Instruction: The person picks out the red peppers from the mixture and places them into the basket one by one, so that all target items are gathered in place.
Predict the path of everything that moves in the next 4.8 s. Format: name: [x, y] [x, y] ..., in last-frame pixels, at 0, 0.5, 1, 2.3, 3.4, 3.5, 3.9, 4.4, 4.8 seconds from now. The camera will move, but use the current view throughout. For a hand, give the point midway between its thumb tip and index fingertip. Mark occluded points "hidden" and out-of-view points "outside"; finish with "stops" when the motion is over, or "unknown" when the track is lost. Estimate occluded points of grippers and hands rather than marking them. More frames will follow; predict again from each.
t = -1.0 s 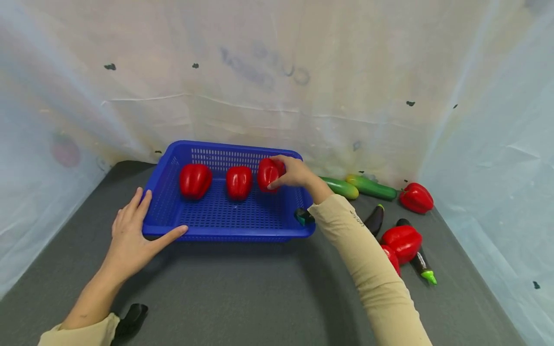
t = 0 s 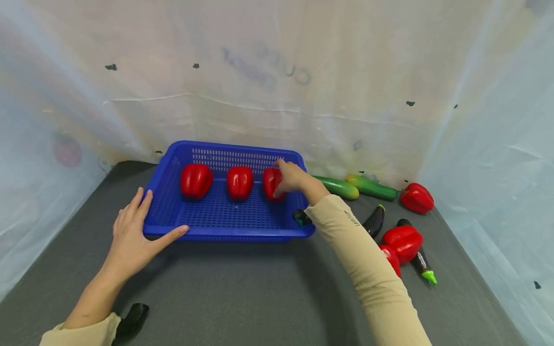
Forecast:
right hand: [270, 179] [277, 171] [289, 173] [328, 195] [354, 230] [357, 235] [366, 251] [375, 266] [378, 270]

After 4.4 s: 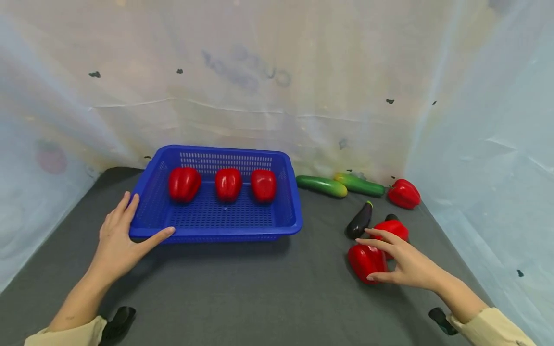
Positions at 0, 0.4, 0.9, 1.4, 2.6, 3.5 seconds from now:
red bell pepper: [367, 262] [366, 262] [361, 255] [350, 240] [306, 206] [250, 195]
right hand: [361, 262] [363, 266] [356, 259] [348, 245] [308, 213] [251, 199]

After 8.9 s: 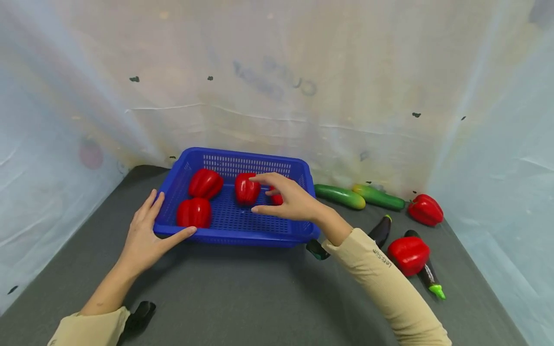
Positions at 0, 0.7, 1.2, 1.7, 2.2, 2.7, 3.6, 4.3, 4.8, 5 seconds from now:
red bell pepper: [409, 256] [409, 256] [409, 256] [409, 256] [409, 256] [409, 256] [407, 255] [402, 270] [394, 259] [390, 258]
right hand: [248, 197] [282, 203] [300, 206] [311, 211] [334, 218] [353, 227] [384, 247] [392, 263] [393, 252] [390, 257]

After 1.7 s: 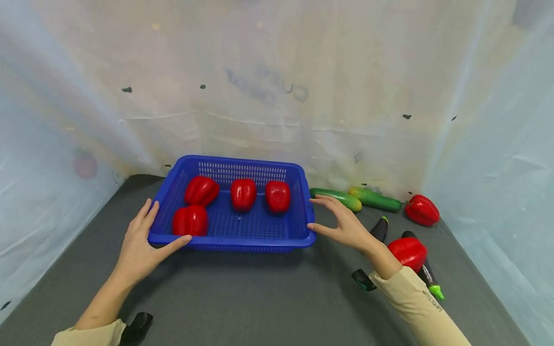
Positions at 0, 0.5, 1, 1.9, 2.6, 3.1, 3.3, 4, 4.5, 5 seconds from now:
red bell pepper: [407, 255] [407, 255] [407, 255] [403, 256] [399, 271] [390, 261] [387, 260] [373, 256] [363, 252] [357, 240]
small dark eggplant: [379, 231] [379, 231] [379, 231] [379, 231] [379, 231] [372, 231] [371, 229] [367, 225] stops
right hand: [307, 215] [330, 221] [350, 229] [381, 249] [389, 264] [390, 253] [387, 258] [374, 258] [364, 256] [360, 247]

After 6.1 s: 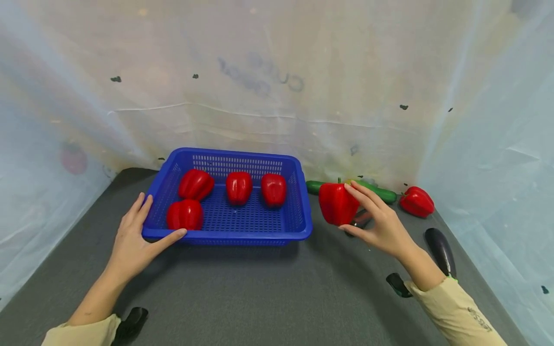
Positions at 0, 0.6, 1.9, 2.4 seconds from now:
red bell pepper: [338, 204] [316, 194] [261, 193] [246, 197]
right hand: [343, 211] [318, 199] [255, 192] [240, 195]

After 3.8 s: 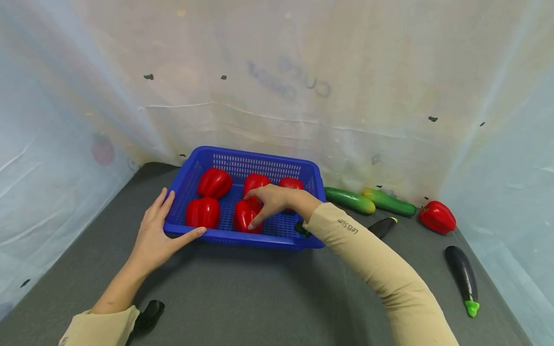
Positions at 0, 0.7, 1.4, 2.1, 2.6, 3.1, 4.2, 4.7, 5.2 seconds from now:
right hand: [243, 212] [254, 206] [274, 202] [296, 206] [309, 212] [319, 213] [358, 220] [374, 219] [392, 219]

